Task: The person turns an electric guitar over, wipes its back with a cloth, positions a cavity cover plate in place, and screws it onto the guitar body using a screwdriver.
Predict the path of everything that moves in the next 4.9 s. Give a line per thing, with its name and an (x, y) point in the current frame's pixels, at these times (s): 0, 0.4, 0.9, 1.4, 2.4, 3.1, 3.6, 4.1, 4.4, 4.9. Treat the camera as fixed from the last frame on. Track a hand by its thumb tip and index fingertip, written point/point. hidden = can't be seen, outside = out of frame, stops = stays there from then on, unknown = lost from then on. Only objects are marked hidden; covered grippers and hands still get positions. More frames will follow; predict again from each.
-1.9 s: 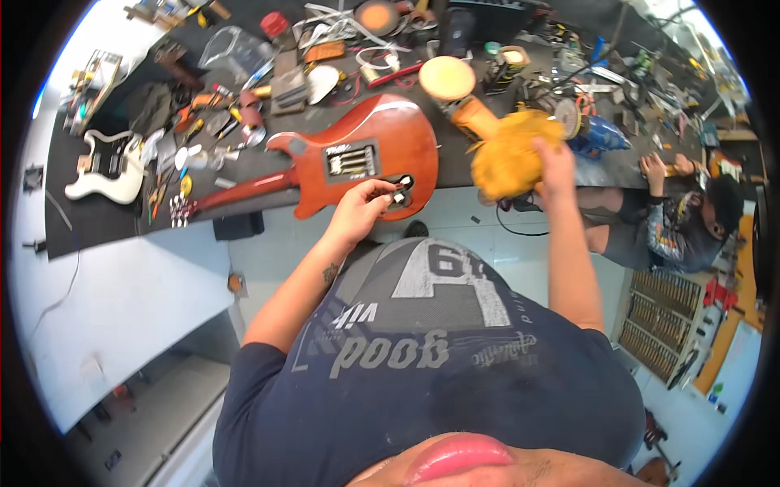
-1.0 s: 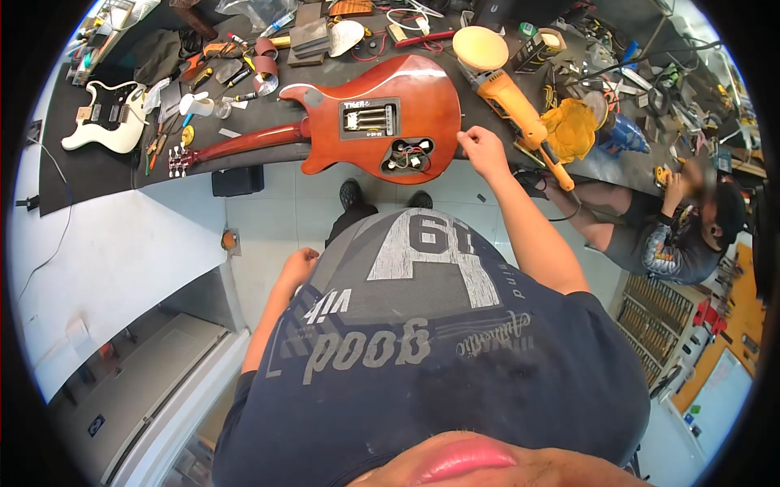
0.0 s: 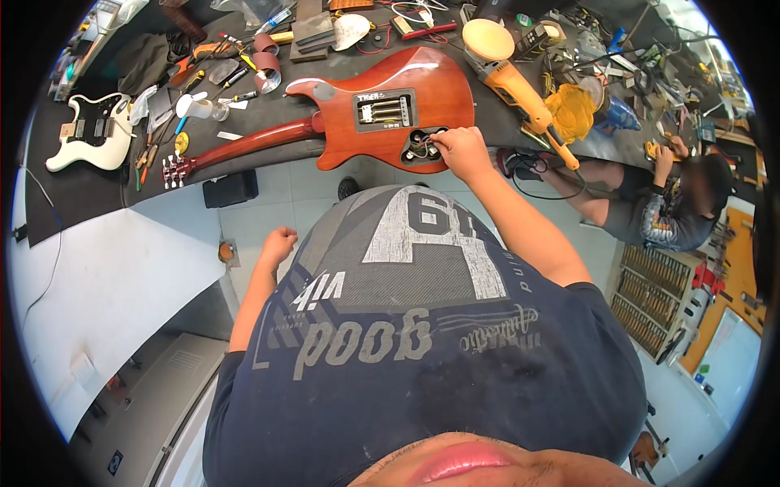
small round yellow tape measure: (182, 142) (182, 142) (182, 142) (182, 142) (182, 142) (184, 133) (176, 99) stops
left hand: (294, 238)/(293, 235) (294, 249)/(295, 248) (295, 245)/(297, 243) (293, 239)/(295, 238) (202, 165)/(204, 163) (170, 130)/(171, 131) (205, 89)/(207, 77) (215, 81)/(214, 77) (196, 78)/(197, 74) (217, 79)/(220, 72)
right hand: (439, 145)/(435, 141) (435, 148)/(427, 146) (434, 148)/(426, 144) (451, 149)/(442, 141) (376, 158)/(372, 154) (416, 199)/(415, 196) (420, 223)/(421, 220) (423, 232)/(429, 231) (423, 228)/(429, 227) (443, 220)/(447, 218)

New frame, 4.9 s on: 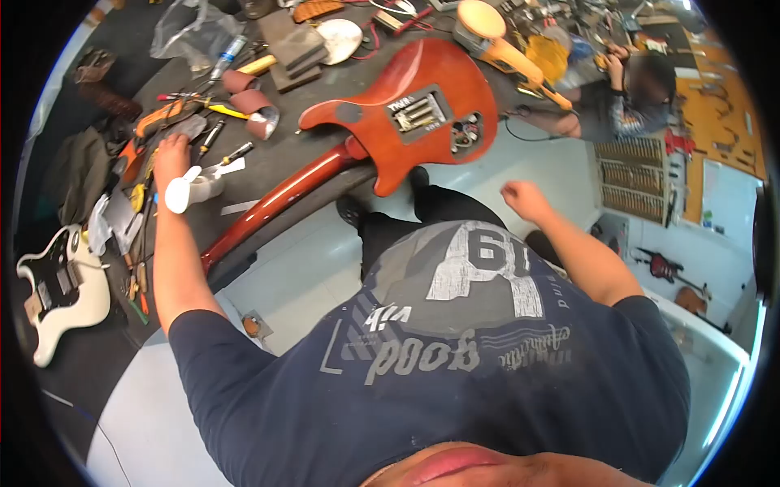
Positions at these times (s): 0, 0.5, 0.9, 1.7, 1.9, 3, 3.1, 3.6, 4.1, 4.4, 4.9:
black cavity cover plate: (186, 129) (141, 183) (135, 293) (480, 133) (481, 133) (479, 133) (480, 136) (465, 136) stops
small screw: hidden hidden hidden hidden hidden hidden hidden hidden hidden (158, 149) (108, 154)
left hand: (186, 149)/(186, 138) (131, 199)/(126, 194) (156, 321)/(143, 319) (475, 120)/(474, 116) (475, 125)/(472, 118) (481, 158)/(477, 140) (467, 161)/(462, 144) (175, 248)/(172, 246) (184, 159)/(183, 153) (172, 152)/(171, 152) (106, 166)/(98, 161)
right hand: (505, 194)/(504, 191) (482, 127)/(497, 119) (466, 129)/(494, 114) (490, 129)/(497, 119) (486, 133)/(498, 119) (482, 124)/(493, 113) (485, 125)/(495, 114) (478, 123)/(492, 111) stops

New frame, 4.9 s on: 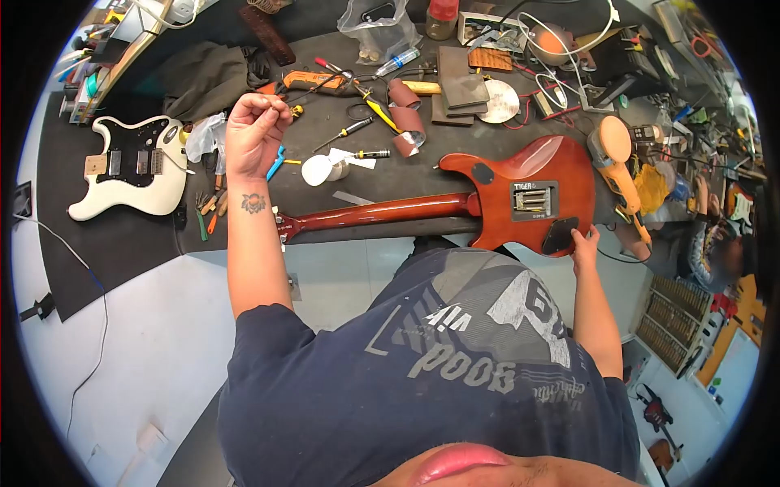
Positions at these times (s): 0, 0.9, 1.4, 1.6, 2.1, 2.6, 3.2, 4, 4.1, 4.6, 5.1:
small screw: (275, 105) (519, 205) (543, 233) (542, 227) hidden hidden hidden hidden hidden hidden hidden
left hand: (269, 114)/(262, 105) (517, 202)/(518, 194) (541, 235)/(542, 231) (539, 230)/(539, 225) (275, 139)/(277, 132) (265, 130)/(265, 124) (222, 181)/(224, 174) (235, 161)/(236, 151) (232, 160)/(234, 149) (223, 179)/(225, 167) (303, 190)/(285, 155)
right hand: (572, 229)/(588, 224) (568, 226)/(588, 229) (572, 229)/(591, 230) (574, 226)/(590, 229) (593, 223)/(608, 219) unknown

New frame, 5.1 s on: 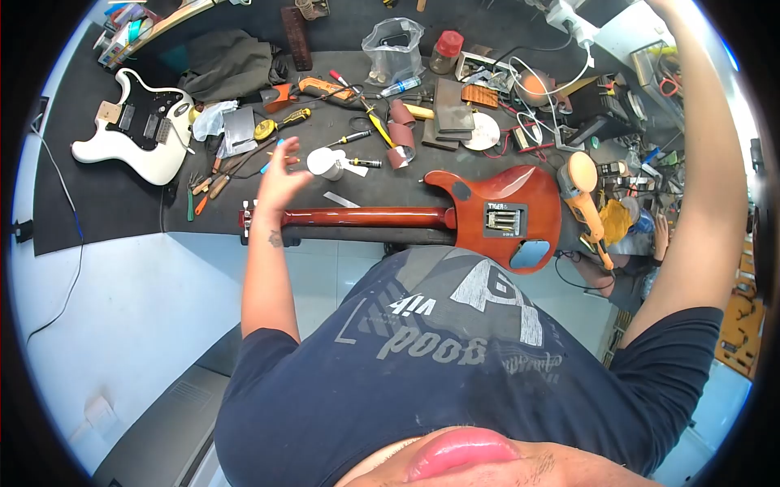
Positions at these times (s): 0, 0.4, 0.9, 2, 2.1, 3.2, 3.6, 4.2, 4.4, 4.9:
clear spray bottle with white top: (325, 163) (302, 138) (290, 119) stops
left hand: (308, 174)/(298, 142) (311, 141)/(295, 130) (294, 124)/(268, 113) (572, 219)/(573, 218) (584, 224)/(586, 222) (418, 234)/(415, 229) (373, 230)/(371, 226) (379, 231)/(377, 227) (397, 212)/(397, 208) (357, 181)/(360, 181)
right hand: outside (675, 19)/(673, 24) (521, 202)/(517, 205) (573, 224)/(561, 231) (575, 227)/(565, 235) outside outside/(560, 4) (466, 238)/(468, 240) (487, 230)/(489, 231) (488, 251)/(490, 254)

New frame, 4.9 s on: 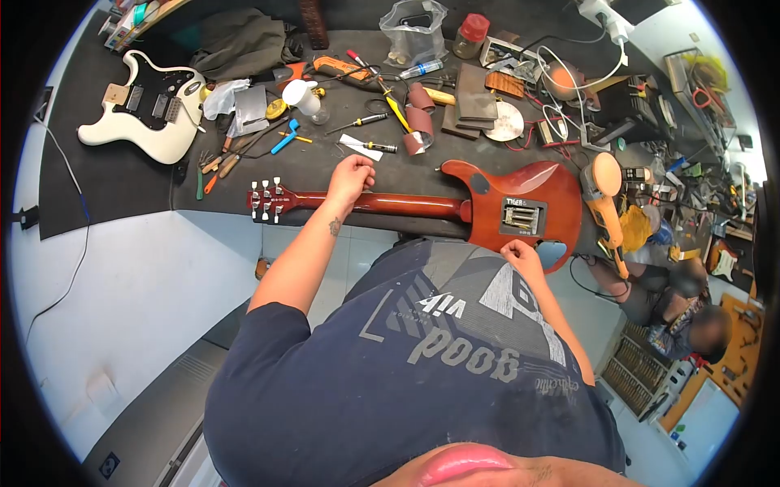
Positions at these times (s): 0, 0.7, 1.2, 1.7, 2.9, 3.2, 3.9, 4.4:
yellow cloth: (635, 228) (635, 228) (635, 228) (635, 228) (633, 232) (633, 232) (619, 228) (622, 240)
left hand: (371, 167)/(374, 166) (342, 153)/(352, 149) unknown
right hand: (503, 249)/(505, 252) (558, 186)/(557, 185) (699, 316)/(709, 295) (699, 368)/(707, 357) (628, 223)/(628, 218) (627, 229)/(629, 222) (623, 227)/(623, 221) (641, 266)/(643, 263)

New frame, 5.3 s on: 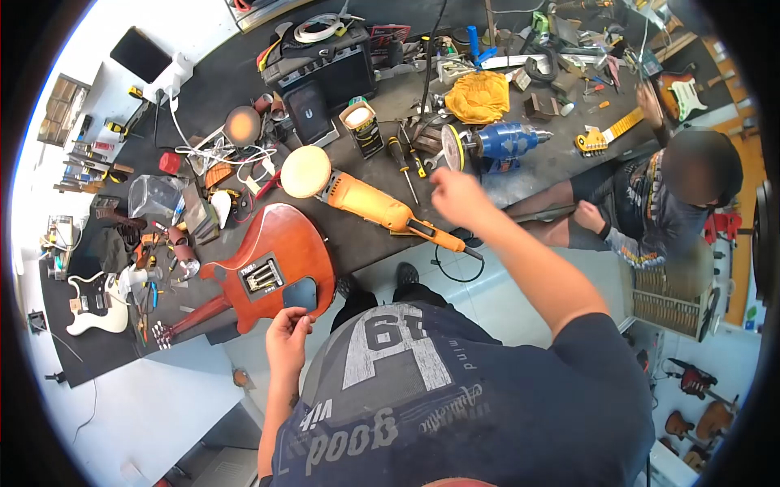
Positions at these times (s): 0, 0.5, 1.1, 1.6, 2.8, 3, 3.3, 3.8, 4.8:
yellow and black screwdriver: (416, 159) (431, 185) (409, 232) (395, 249) (391, 302) (419, 278) (531, 213) (505, 265) (436, 200)
small screw: hidden hidden (288, 292) (277, 306) (301, 296) hidden hidden hidden hidden
left hand: (307, 318)/(307, 313) (304, 322)/(304, 316) (267, 298)/(269, 280) (264, 314)/(269, 302) (291, 299)/(291, 292) (295, 287)/(295, 279) (222, 409)/(230, 398) unknown
right hand: (442, 188)/(441, 174) (431, 190)/(435, 175) (452, 228)/(430, 202) (438, 251)/(421, 226) (414, 314)/(422, 288) (444, 288)/(449, 265) (541, 229)/(539, 230) (517, 274)/(516, 279) (446, 213)/(452, 199)

